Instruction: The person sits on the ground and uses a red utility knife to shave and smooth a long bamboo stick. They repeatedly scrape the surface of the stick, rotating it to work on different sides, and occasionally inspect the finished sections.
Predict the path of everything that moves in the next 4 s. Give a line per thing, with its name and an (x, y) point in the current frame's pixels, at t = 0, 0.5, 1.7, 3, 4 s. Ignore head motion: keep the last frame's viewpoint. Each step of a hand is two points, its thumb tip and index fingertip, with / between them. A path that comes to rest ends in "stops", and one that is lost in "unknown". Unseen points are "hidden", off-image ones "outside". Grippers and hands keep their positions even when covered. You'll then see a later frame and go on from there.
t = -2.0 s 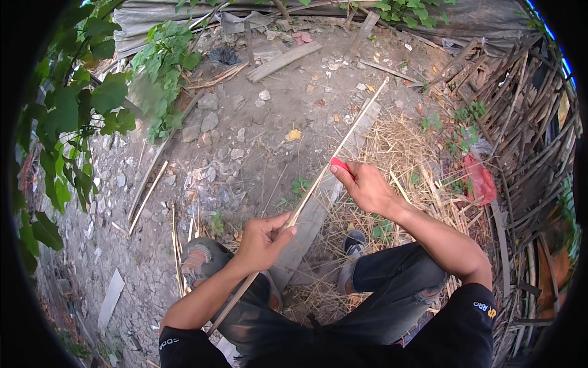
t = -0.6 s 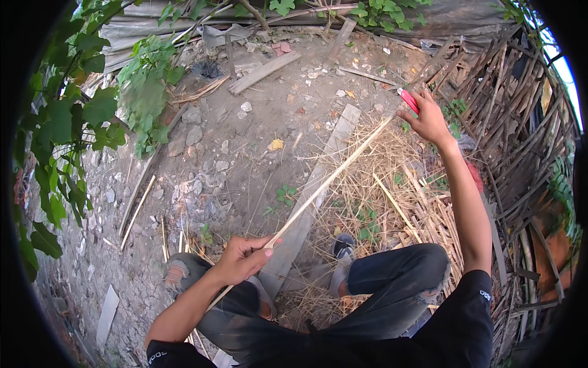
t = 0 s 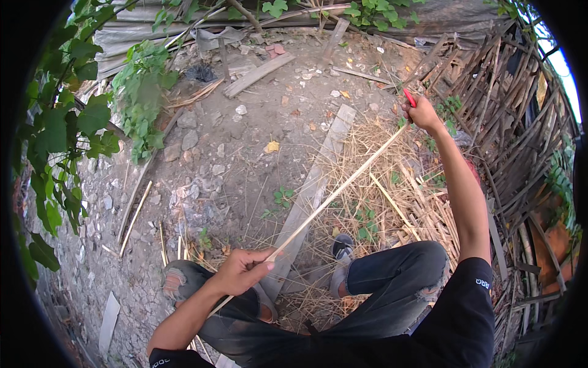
long bamboo stick: (311, 218) (323, 235) (279, 215) (282, 221) (291, 213)
red utility knife: (410, 98) (417, 110) (286, 227) (333, 159) (356, 144)
left hand: (272, 267)/(282, 252) (283, 278)/(289, 260) (274, 234)/(284, 227) (265, 248)/(279, 242) (257, 264)/(268, 254)
right hand: (402, 105)/(406, 109) (411, 119)/(411, 126) (283, 236)/(299, 236) (328, 159)/(341, 173) (351, 143)/(360, 164)

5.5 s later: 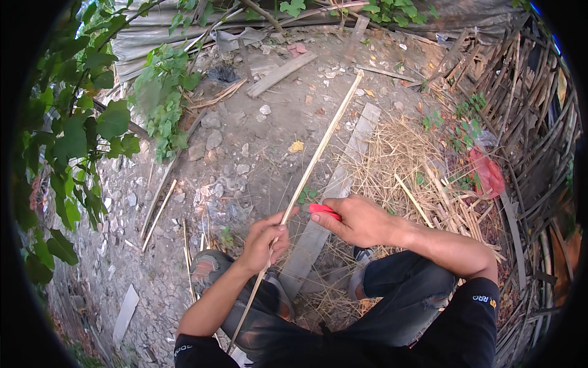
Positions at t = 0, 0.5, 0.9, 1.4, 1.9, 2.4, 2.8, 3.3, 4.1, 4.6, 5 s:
long bamboo stick: (291, 207) (296, 210) (300, 218) (305, 215) (309, 210) (310, 202) (311, 208) (310, 208) (322, 205) (331, 208) (327, 213)
red utility knife: (323, 212) (323, 185) (356, 152) (385, 138) (357, 156) (318, 218) (352, 162) (356, 159) (347, 182) (408, 129) (399, 138)
left hand: (284, 228)/(297, 208) (289, 231)/(298, 211) (287, 248)/(296, 228) (275, 259)/(289, 239) (283, 249)/(296, 230) (290, 247)/(296, 222) (286, 255)/(293, 232) (281, 262)/(289, 237) (286, 262)/(296, 237) (280, 272)/(291, 248) (276, 276)/(286, 253)
right hand: (317, 219)/(328, 215) (315, 194)/(329, 197) (350, 152)/(362, 166) (373, 140)/(385, 155) (338, 151)/(352, 173) (313, 224)/(326, 221) (343, 170)/(355, 179) (351, 159)/(360, 175) (322, 193)/(331, 204) (404, 129)/(399, 148) (398, 139)/(405, 161)

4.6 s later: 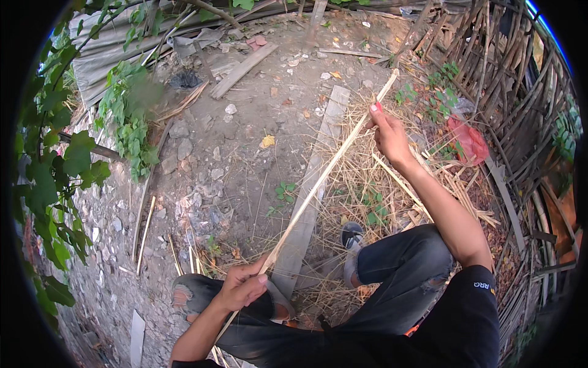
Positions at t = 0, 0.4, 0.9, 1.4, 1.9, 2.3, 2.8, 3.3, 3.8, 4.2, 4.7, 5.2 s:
long bamboo stick: (305, 204) (302, 209) (320, 218) (289, 216) (292, 199) (276, 205) (274, 223) (305, 189) (293, 191) (284, 194) (295, 207) (298, 208)
red utility knife: (377, 108) (368, 119) (470, 120) (374, 117) (298, 226) (297, 191) (433, 103) (357, 130) (307, 212) (294, 215) (361, 110) (396, 75)
left hand: (264, 279)/(271, 252) (261, 283)/(268, 257) (253, 300)/(262, 278) (265, 261)/(283, 255) (279, 242)/(290, 235) (263, 242)/(278, 241) (247, 284)/(261, 276) (276, 256)/(292, 248) (271, 229)/(288, 232) (269, 233)/(278, 238) (268, 255)/(278, 262) (269, 255)/(280, 262)
right hand: (372, 108)/(370, 129) (367, 120)/(379, 142) (467, 113)/(455, 129) (375, 123)/(379, 146) (295, 236)/(311, 229) (294, 200)/(312, 194) (432, 99)/(433, 124) (332, 130)/(342, 147) (308, 221)/(314, 211) (293, 222)/(308, 208) (358, 111)/(366, 125) (392, 77)/(400, 81)

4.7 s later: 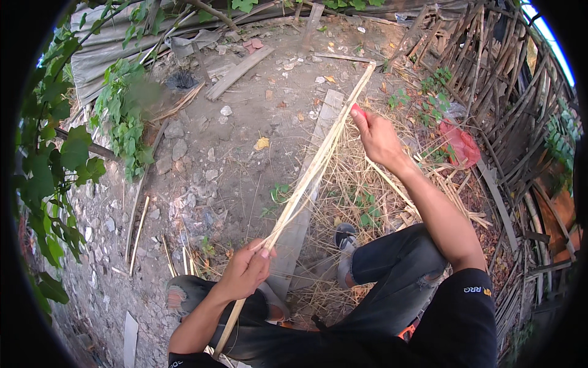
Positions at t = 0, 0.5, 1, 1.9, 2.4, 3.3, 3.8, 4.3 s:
long bamboo stick: (292, 204) (295, 205) (282, 209) (306, 214) (306, 227) (271, 237) (273, 243) (268, 254)
red utility knife: (357, 111) (392, 78) (365, 111) (391, 100) (396, 108) (309, 166) (314, 147) (362, 111)
left hand: (266, 252)/(275, 259) (267, 251)/(277, 259) (258, 251)/(268, 260) (270, 261)/(277, 267) (279, 265)/(278, 262) (276, 233)/(284, 221) (283, 236)/(286, 223) (278, 243)/(286, 232)
right hand: (355, 112)/(361, 126) (388, 80)/(395, 84) (358, 118)/(372, 126) (381, 106)/(381, 107) (390, 116)/(388, 123) (307, 170)/(298, 159) (306, 159)/(311, 156) (343, 112)/(350, 125)

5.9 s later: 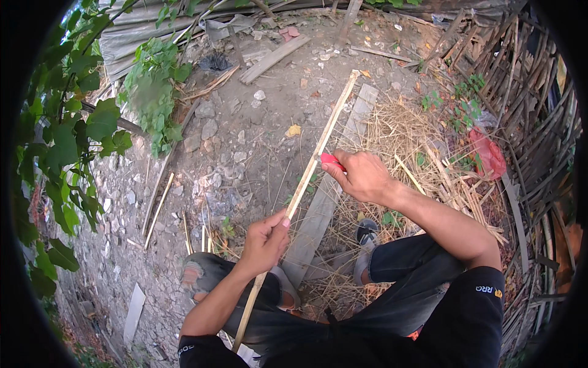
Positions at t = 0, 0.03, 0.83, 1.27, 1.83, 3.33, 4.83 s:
long bamboo stick: (294, 204) (294, 205) (296, 198) (289, 198) (307, 209) (288, 223) (257, 213)
red utility knife: (331, 161) (331, 161) (313, 202) (322, 154) (386, 110) (330, 192) (326, 209)
left hand: (287, 222)/(295, 210) (288, 222)/(295, 210) (289, 222)/(292, 206) (281, 222)/(284, 205) (289, 239)/(299, 229) (292, 224)/(289, 206) (259, 202)/(259, 187)
right hand: (325, 168)/(341, 169) (327, 164)/(343, 166) (312, 208)/(328, 203) (318, 159)/(333, 163) (378, 114)/(388, 128) (328, 219)/(336, 217) (326, 239)/(337, 225)

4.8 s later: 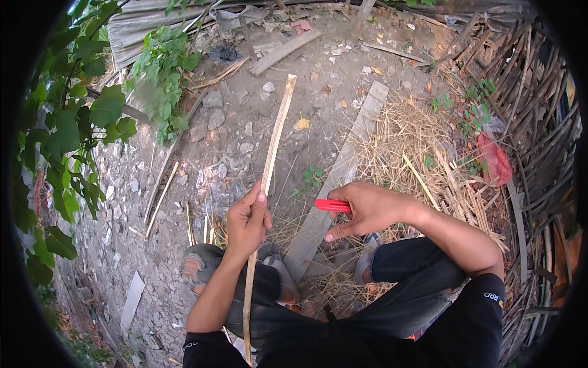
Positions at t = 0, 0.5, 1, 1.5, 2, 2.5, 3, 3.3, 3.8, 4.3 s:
long bamboo stick: (261, 207) (286, 212) (289, 218) (287, 219) (289, 219) (290, 221) (297, 226) (301, 229) stops
red utility knife: (333, 206) (307, 198) (354, 133) (353, 136) (349, 152) (353, 134) (392, 127) (377, 141) (392, 113) (378, 131)
left hand: (264, 196)/(264, 181) (289, 210)/(291, 192) (293, 217)/(297, 200) (288, 220)/(296, 203) (291, 221)/(296, 205) (289, 221)/(301, 209) (295, 229)/(307, 214) (300, 232)/(304, 215) stops
right hand: (331, 236)/(343, 223) (306, 205)/(324, 201) (350, 137)/(366, 140) (348, 143)/(369, 141) (344, 159)/(361, 160) (351, 135)/(369, 134) (373, 132)/(381, 120) (370, 142)/(368, 132) (379, 123)/(385, 129) (363, 136)/(368, 133)

